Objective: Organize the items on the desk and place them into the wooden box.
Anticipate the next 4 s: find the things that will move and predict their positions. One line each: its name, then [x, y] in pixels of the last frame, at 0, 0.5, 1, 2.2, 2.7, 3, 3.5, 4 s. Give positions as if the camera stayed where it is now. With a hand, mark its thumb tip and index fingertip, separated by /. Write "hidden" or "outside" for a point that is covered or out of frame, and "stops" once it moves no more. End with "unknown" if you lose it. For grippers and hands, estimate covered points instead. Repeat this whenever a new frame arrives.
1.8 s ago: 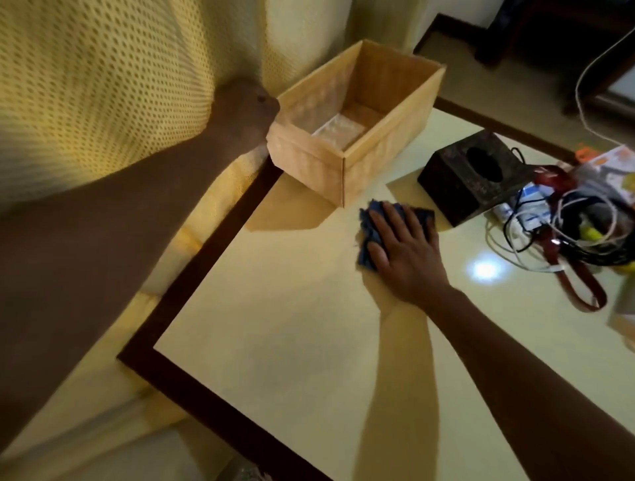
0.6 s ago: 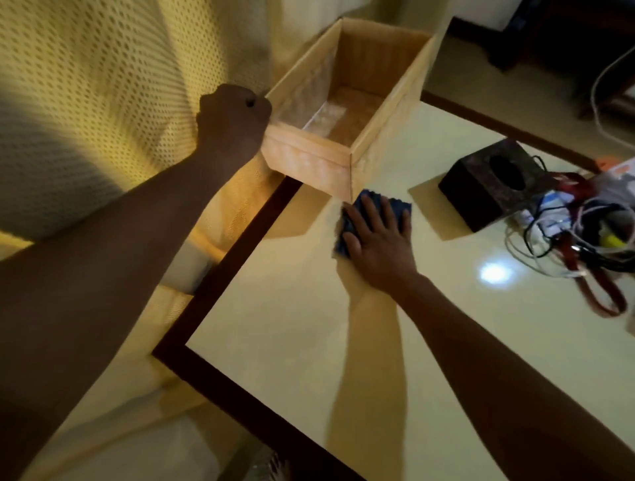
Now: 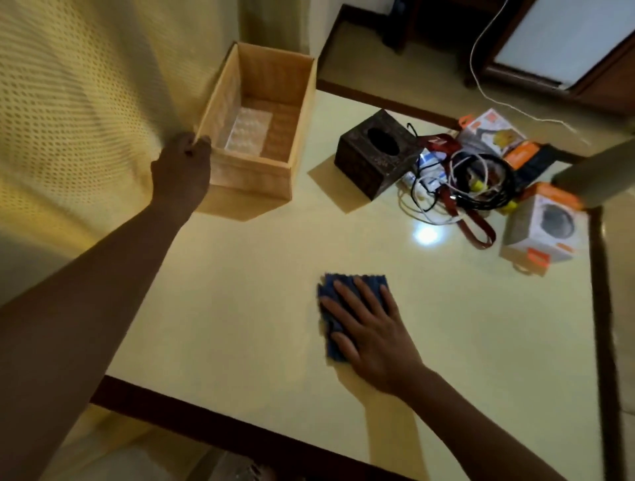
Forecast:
blue cloth: [351, 313] [345, 384] outside [103, 358] [252, 363] [236, 330] outside outside
left hand: [204, 138]/[201, 142] [243, 337]/[238, 310] [275, 420]/[270, 369] [37, 373]/[66, 357] [63, 369]/[89, 352] [59, 385]/[73, 361] [240, 418]/[248, 392] outside
right hand: [338, 331]/[330, 295] [328, 406]/[323, 362] outside/[378, 448] [88, 396]/[76, 357] [218, 391]/[228, 342] [206, 351]/[210, 309] outside/[453, 444] outside

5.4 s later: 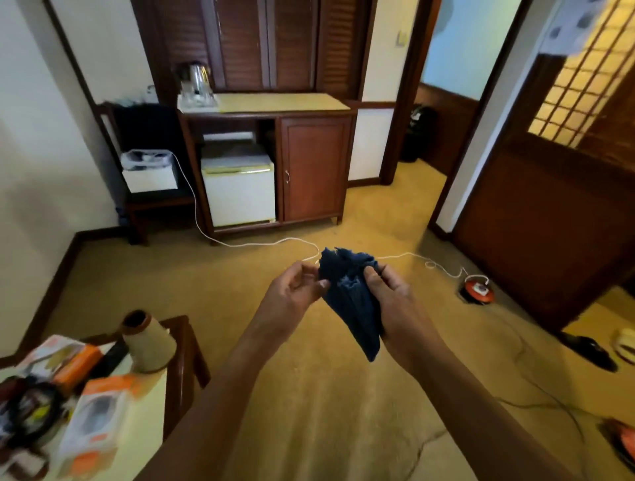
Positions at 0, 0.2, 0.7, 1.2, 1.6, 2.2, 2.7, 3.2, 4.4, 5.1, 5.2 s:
blue cloth: [352, 296] [315, 215] [215, 110] [41, 84] outside outside outside outside outside outside outside
left hand: [324, 280]/[327, 277] [289, 207]/[292, 198] [199, 91]/[200, 87] [5, 74]/[10, 70] outside outside outside outside outside outside outside
right hand: [366, 267]/[351, 266] [328, 189]/[313, 187] [230, 86]/[218, 86] [73, 68]/[60, 62] outside outside outside outside outside outside outside

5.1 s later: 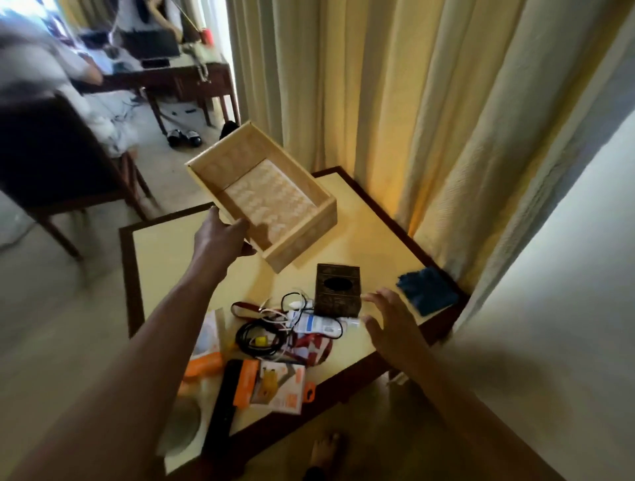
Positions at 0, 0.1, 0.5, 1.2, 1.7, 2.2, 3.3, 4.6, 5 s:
open wooden box: [264, 194] [239, 203] [111, 258] [130, 256] [188, 239] stops
beige vase with brown rim: [180, 422] [180, 422] [180, 422] [167, 426] [168, 430] [163, 426] [408, 476] [415, 245] [413, 239]
dark tissue box: [337, 290] [337, 290] [337, 290] [337, 290] [337, 290] [337, 290] [337, 290] [335, 289] [352, 241]
left hand: [245, 220]/[235, 212] [214, 230]/[206, 220] [69, 294]/[53, 288] [80, 268]/[73, 254] [154, 248]/[147, 236] [139, 265]/[141, 255] outside/[390, 450] [324, 278]/[316, 273] [342, 228]/[340, 219]
right hand: [364, 314]/[364, 302] [342, 329]/[343, 313] [257, 394]/[251, 368] [95, 446]/[155, 364] [104, 432]/[152, 393] [102, 416]/[137, 394] outside/[457, 465] [404, 233]/[426, 219] [404, 229]/[421, 215]

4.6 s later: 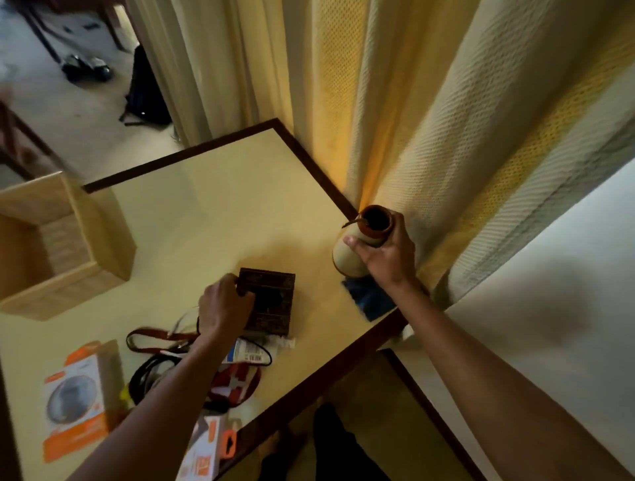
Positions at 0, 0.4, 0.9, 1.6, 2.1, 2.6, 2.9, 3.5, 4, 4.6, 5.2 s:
beige vase with brown rim: [361, 243] [362, 226] stops
dark tissue box: [265, 300] [287, 233] [321, 202] [332, 199] stops
white and orange charger box with yellow picture: [205, 448] [205, 448] [205, 448] [205, 448] [205, 448] [205, 448] [205, 448] [182, 443] [188, 441] outside outside
left hand: [246, 293]/[237, 285] [270, 221]/[268, 207] [314, 181]/[313, 169] [332, 220]/[305, 177] [333, 222]/[304, 173] [256, 254]/[252, 232] [178, 331]/[181, 308] outside outside outside outside
right hand: [344, 238]/[373, 214] [348, 222]/[371, 200] [349, 223]/[371, 202] [351, 231]/[372, 205] [350, 234]/[379, 202] [346, 278]/[369, 249] [304, 344]/[322, 308] outside/[195, 440] outside/[188, 444] outside outside

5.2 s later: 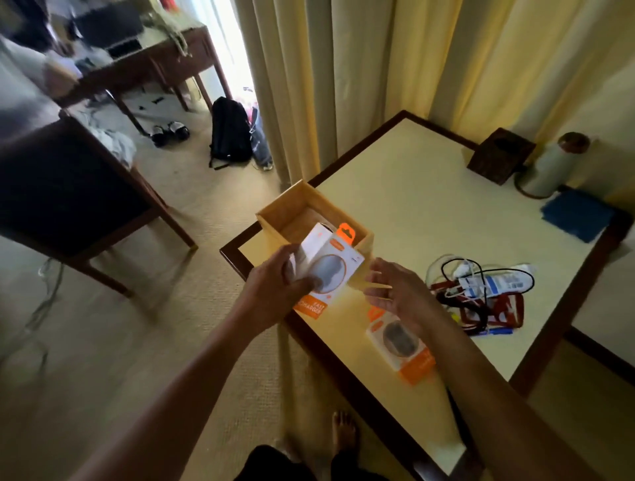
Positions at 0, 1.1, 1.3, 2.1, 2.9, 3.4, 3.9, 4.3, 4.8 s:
open wooden box: [310, 223] [342, 237] [337, 233] [331, 230] stops
white and orange charger box with yellow picture: [321, 269] [266, 175] [264, 163] [305, 214] [299, 210] [265, 175] stops
white and orange charger box: [402, 344] [402, 344] [402, 344] [402, 344] [402, 344] [402, 344] [373, 309] [349, 227] [325, 214]
left hand: [320, 281]/[304, 247] [287, 199]/[292, 189] [289, 193]/[294, 188] [323, 238]/[327, 228] [316, 253]/[323, 250] [295, 224]/[302, 206] [295, 226]/[302, 215] [310, 222]/[329, 195] [310, 219]/[319, 207]
right hand: [376, 261]/[367, 269] [379, 217]/[385, 225] [370, 221]/[398, 222] [355, 248]/[369, 244] [347, 252]/[365, 249] [367, 336]/[396, 298] [354, 290]/[394, 278] [351, 205]/[386, 213] [339, 243]/[368, 240]

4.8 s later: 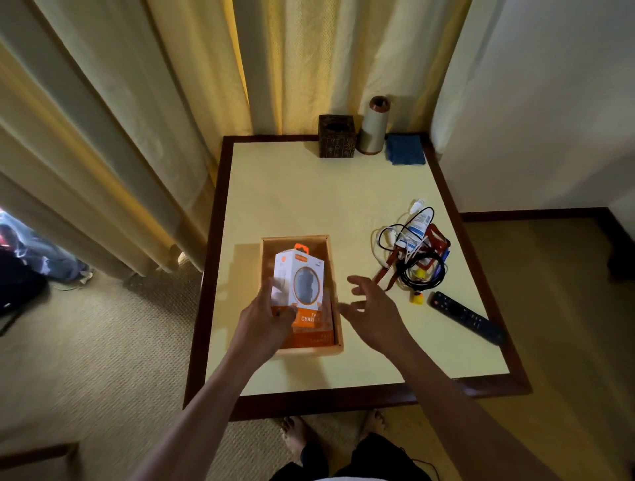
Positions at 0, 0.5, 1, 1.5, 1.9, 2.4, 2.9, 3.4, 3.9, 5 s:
white and orange charger box: [299, 288] [313, 310] stops
black remote control: [465, 317] [465, 317] [465, 317] [465, 317] [465, 317] [461, 307] [396, 232] [278, 254] [275, 309] [276, 303]
left hand: [294, 305]/[289, 286] [296, 327]/[302, 313] [299, 329]/[303, 319] [284, 313]/[292, 299] [263, 298]/[256, 283] [263, 301]/[257, 286] [263, 303]/[265, 287] [264, 323]/[261, 299] stops
right hand: [336, 301]/[349, 276] [341, 324]/[341, 306] [337, 338]/[341, 303] [356, 319]/[355, 297] [452, 280]/[448, 273] [455, 323]/[455, 301] [383, 226]/[403, 180] [281, 239]/[287, 226] [279, 288]/[278, 280] [290, 281]/[290, 278]

